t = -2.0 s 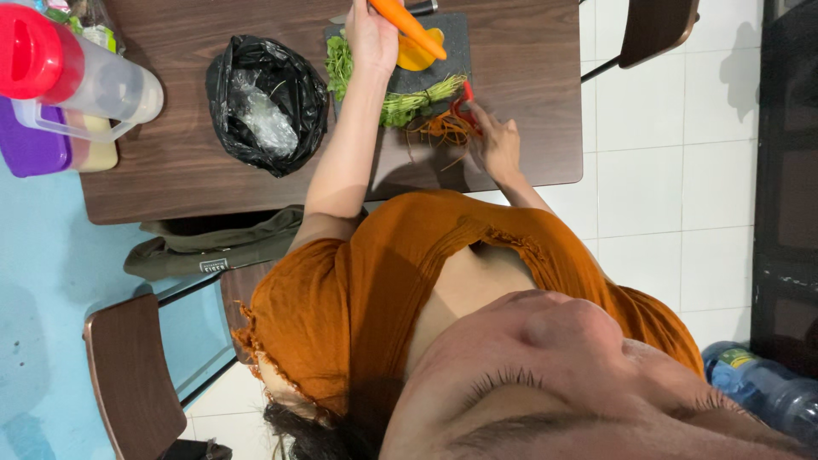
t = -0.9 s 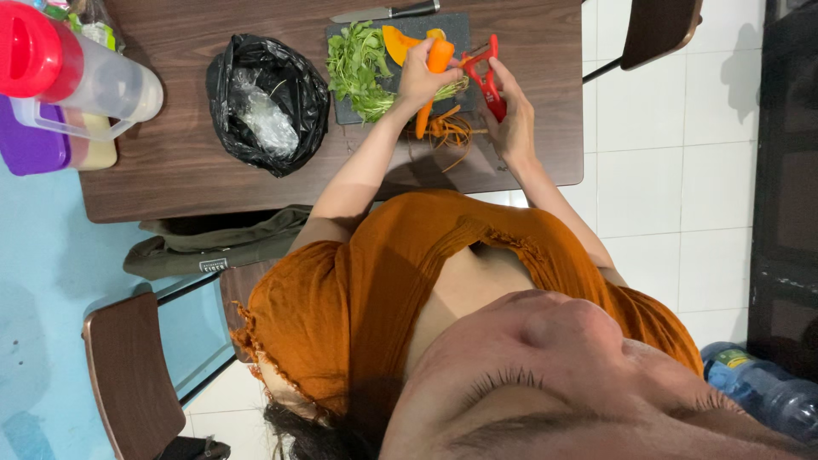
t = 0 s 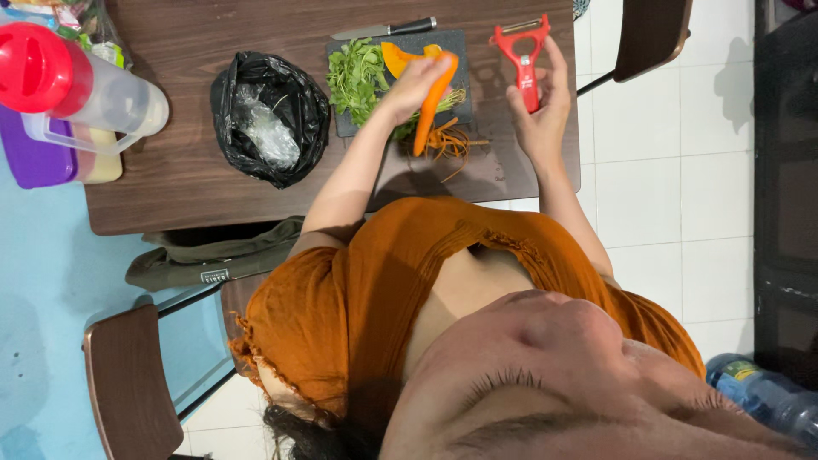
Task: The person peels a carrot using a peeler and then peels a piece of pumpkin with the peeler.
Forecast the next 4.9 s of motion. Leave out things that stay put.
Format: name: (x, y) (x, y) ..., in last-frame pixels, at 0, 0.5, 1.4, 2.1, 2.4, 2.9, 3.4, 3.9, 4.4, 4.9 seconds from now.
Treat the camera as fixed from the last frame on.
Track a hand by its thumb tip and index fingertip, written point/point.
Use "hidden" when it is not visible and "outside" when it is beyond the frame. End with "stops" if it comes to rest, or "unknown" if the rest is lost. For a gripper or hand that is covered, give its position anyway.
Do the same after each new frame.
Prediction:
carrot: (433, 98) (458, 54) (455, 55) (443, 30) (428, 35) (395, 48) (428, 56) (448, 63) (445, 64) (425, 55)
red Y-shaped peeler: (524, 57) (499, 39) (495, 40) (473, 77) (469, 108) (466, 114) (486, 56) (480, 47) (468, 60) (459, 100)
left hand: (450, 64)/(451, 77) (447, 11)/outside (447, 12)/outside outside/(435, 2) outside (358, 12)/(381, 10) (417, 24)/(429, 11) (437, 23)/(452, 7) (422, 15)/(435, 11) unknown
right hand: (513, 90)/(548, 37) (502, 64)/(515, 25) (498, 67)/(510, 28) (476, 96)/(483, 65) (470, 123)/(476, 99) (465, 147)/(457, 117) (485, 78)/(503, 43) (481, 66)/(501, 24) (469, 79)/(488, 42) (462, 116)/(473, 88)

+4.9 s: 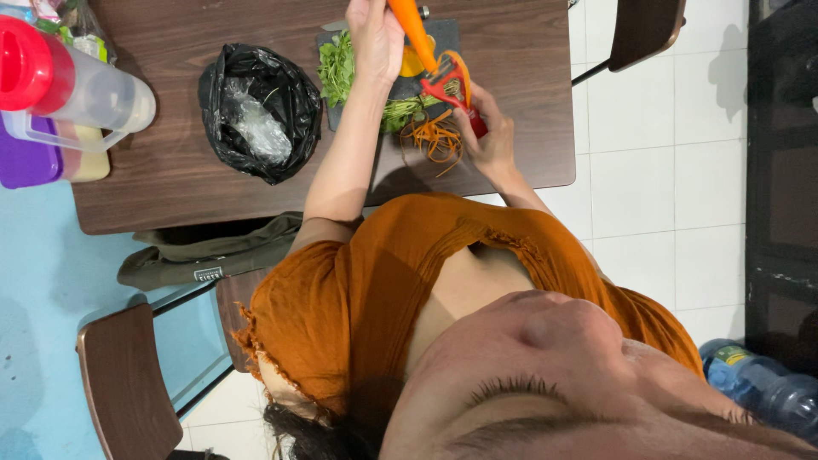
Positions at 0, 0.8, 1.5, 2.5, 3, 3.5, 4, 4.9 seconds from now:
carrot: (419, 46) (391, 34) (448, 45) hidden hidden (407, 29) (403, 63) (415, 74)
red Y-shaped peeler: (455, 92) (462, 100) (486, 30) (462, 52) (473, 101) (459, 105) (487, 72) (501, 64)
right hand: (458, 109)/(469, 80) (474, 134)/(467, 105) (488, 47)/(504, 18) (466, 71)/(478, 41) (469, 118)/(481, 98) (479, 131)/(469, 112) (487, 98)/(500, 66) (499, 91)/(516, 57)

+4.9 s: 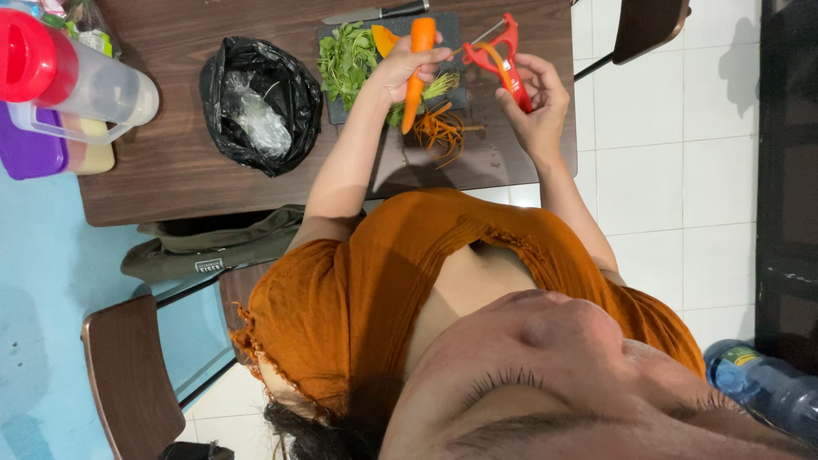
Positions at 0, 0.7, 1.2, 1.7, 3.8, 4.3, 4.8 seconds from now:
carrot: (417, 72) (416, 72) (450, 45) (452, 42) hidden hidden (442, 31)
red Y-shaped peeler: (502, 63) (522, 51) (499, 27) (501, 25) (467, 112) (479, 60) (477, 67)
left hand: (442, 55)/(436, 42) (437, 78)/(419, 65) outside outside unknown
right hand: (500, 90)/(518, 57) (514, 78)/(536, 45) (504, 49)/(518, 21) (500, 42)/(520, 10) (471, 134)/(473, 105) (476, 77)/(495, 46) (474, 86)/(493, 55)

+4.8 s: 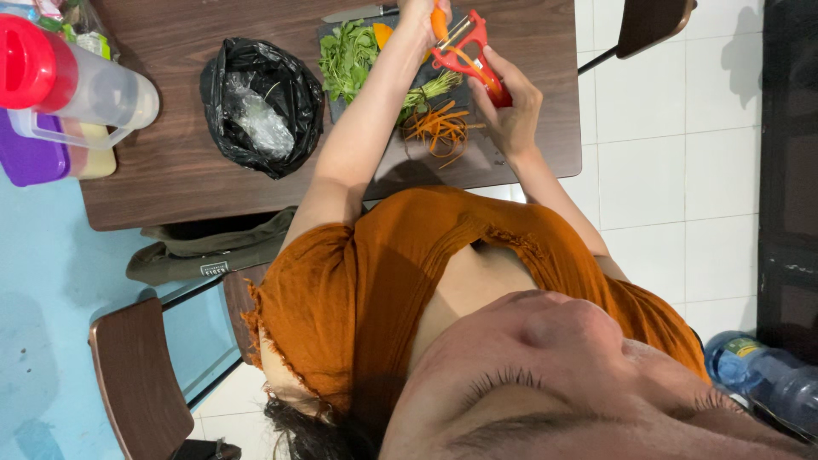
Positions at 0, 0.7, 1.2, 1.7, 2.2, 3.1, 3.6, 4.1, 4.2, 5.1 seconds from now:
carrot: (440, 23) (409, 44) (413, 19) (419, 23) (422, 56) (414, 77) stops
red Y-shaped peeler: (473, 60) (463, 126) (460, 97) (469, 103) (476, 113) (491, 78) (503, 72) (506, 89) (504, 90) (473, 95)
pumpkin wedge: (383, 36) (383, 36) (383, 36) (383, 36) (383, 36) (383, 36) (383, 36) (383, 36) (383, 36) (406, 45)
left hand: outside (383, 20)/(390, 20) outside outside (433, 73)/(443, 49) (451, 59)/(461, 71) (448, 90)/(449, 91) (420, 122)/(419, 115) (425, 102)/(421, 90) (390, 42)/(370, 26)
right hand: (471, 79)/(489, 48) (464, 140)/(470, 120) (480, 124)/(466, 91) (465, 118)/(477, 92) (475, 126)/(484, 104) (487, 98)/(502, 67) (500, 93)/(515, 63) (494, 107)/(509, 103) (491, 110)/(506, 106) (467, 115)/(480, 109)

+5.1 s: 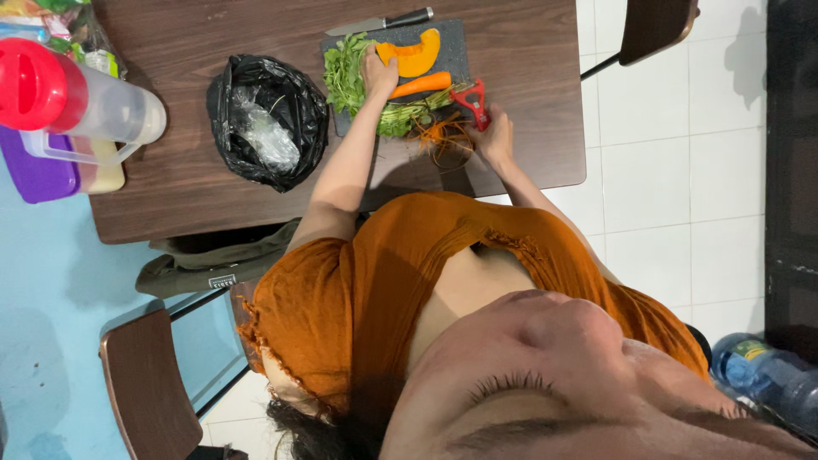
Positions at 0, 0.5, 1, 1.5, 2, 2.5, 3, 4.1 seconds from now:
red Y-shaped peeler: (474, 105) (458, 17) (460, 9) (510, 22) (527, 39) (524, 48) (484, 68) (504, 42)
pumpkin wedge: (412, 59) (404, 62) (402, 62) (424, 71) (443, 87) (425, 86) (385, 52) (409, 54)
left hand: (393, 54)/(372, 39) (393, 57)/(385, 44) (398, 56)/(393, 43) (397, 38)/outside (405, 24)/outside (392, 26)/(402, 9) (357, 20)/(404, 15) (364, 14)/(379, 4)
right hand: (469, 125)/(481, 118) (445, 37)/(459, 29) (441, 38)/(457, 25) (494, 21)/(503, 21) (500, 41)/(509, 41) (492, 47)/(515, 46) (472, 98)/(493, 87) (500, 50)/(497, 66)

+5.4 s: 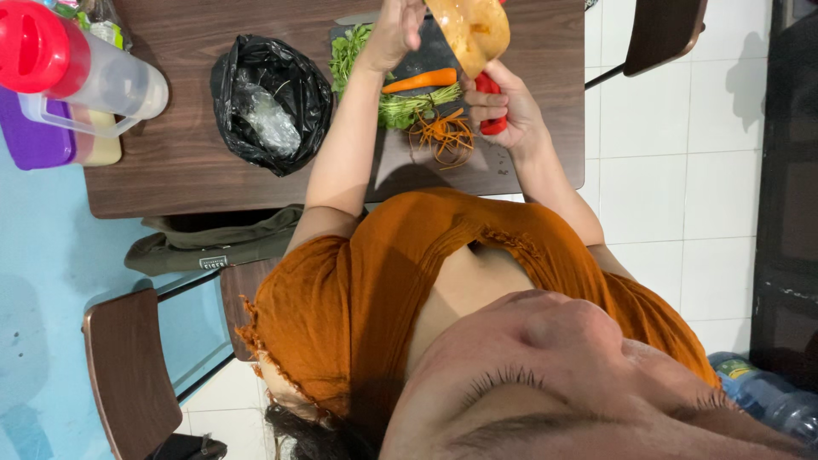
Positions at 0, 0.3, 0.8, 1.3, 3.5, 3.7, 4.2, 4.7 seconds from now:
red Y-shaped peeler: (489, 98) (485, 98) (474, 109) (511, 49) (469, 129) (489, 58) (485, 42) (490, 46)
pumpkin wedge: (470, 31) (472, 34) (456, 34) (436, 34) hidden (437, 30) (444, 35) (452, 34)
left hand: (410, 51)/outside (429, 69)/outside (460, 57)/(485, 13) outside unknown
right hand: (487, 56)/(473, 71) (482, 60)/(463, 76) (468, 67)/(447, 85) (522, 64)/(498, 76) (473, 113)/(466, 140) (490, 74)/(488, 100) (482, 53)/(491, 74) (489, 60)/(494, 82)

